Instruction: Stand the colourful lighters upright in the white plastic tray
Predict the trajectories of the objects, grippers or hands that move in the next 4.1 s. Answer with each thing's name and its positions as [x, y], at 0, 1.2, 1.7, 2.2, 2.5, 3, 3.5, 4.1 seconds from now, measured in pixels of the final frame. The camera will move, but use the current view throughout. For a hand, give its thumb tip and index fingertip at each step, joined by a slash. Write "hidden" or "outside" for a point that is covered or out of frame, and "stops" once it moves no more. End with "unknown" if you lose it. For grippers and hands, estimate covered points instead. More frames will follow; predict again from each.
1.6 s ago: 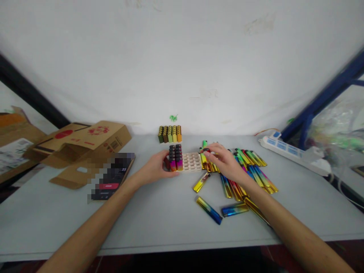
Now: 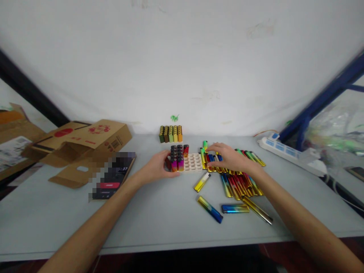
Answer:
red and gold lighter: [212, 159] [213, 149] [223, 146] [229, 147] [227, 147] [199, 156] [189, 151] [186, 153]
right hand: [208, 164]/[205, 153] [210, 153]/[209, 145] [222, 140]/[216, 145] [222, 144]/[227, 156] [220, 144]/[225, 155] [196, 154]/[196, 159] [188, 153]/[187, 150] [186, 157]/[193, 151]

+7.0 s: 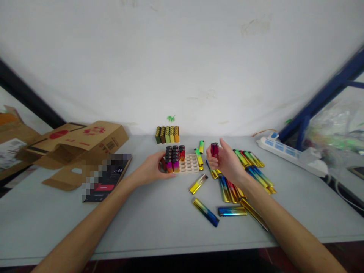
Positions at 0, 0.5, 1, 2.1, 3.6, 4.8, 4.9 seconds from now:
magenta and gold lighter: [214, 152] [217, 156] [209, 154] [181, 157] stops
pink-red and gold lighter: hidden hidden hidden [230, 191] [228, 185] [219, 147] [220, 147]
right hand: [214, 140]/[211, 156] [212, 150]/[218, 162] [209, 144]/[204, 156] [183, 158]/[183, 156] [227, 185]/[234, 190] [213, 140]/[215, 150] [213, 144]/[219, 155]

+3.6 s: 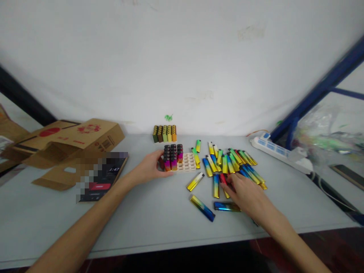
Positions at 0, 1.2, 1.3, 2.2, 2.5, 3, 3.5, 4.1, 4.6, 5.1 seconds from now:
pink-red and gold lighter: [224, 183] [216, 145] [217, 146] [207, 148] [191, 161] [180, 158] stops
silver and gold lighter: [247, 210] [247, 210] [247, 210] [247, 210] [247, 210] [247, 210] [247, 210] [247, 210] [244, 204] [227, 166]
right hand: [223, 183]/[229, 187] [210, 140]/[212, 149] [210, 143]/[216, 154] [206, 149]/[202, 152] [189, 162]/[191, 163] [182, 161]/[183, 156] [182, 164]/[187, 156] [236, 189]/[235, 186] [241, 201]/[236, 194] [221, 167]/[218, 166]

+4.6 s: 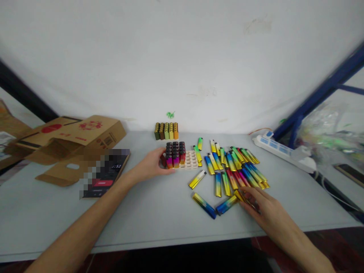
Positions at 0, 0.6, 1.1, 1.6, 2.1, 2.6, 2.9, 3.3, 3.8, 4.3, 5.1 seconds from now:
silver and gold lighter: [246, 202] [230, 164] [215, 147] [214, 148] [213, 155] [201, 158] [188, 161] [184, 160] stops
right hand: [243, 199]/[238, 192] [224, 165]/[221, 164] [208, 141]/[209, 155] [209, 145]/[215, 158] [206, 152]/[216, 164] [199, 157]/[199, 160] [189, 160]/[186, 156] [183, 163]/[184, 156] [183, 163]/[186, 160] [217, 144]/[218, 145] [238, 153]/[239, 153]

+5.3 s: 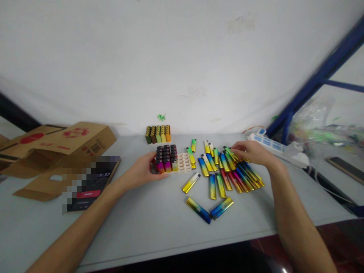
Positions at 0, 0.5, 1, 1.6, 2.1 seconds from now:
red and gold lighter: hidden [238, 150] [237, 149] [235, 142] [221, 143]
right hand: [233, 150]/[232, 152] [233, 151]/[231, 147] [233, 151]/[233, 150] [234, 135]/[236, 137] [214, 140]/[216, 149]

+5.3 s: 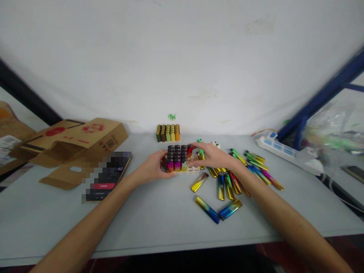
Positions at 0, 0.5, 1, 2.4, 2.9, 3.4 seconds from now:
right hand: [189, 166]/[186, 149] [193, 176]/[188, 149] stops

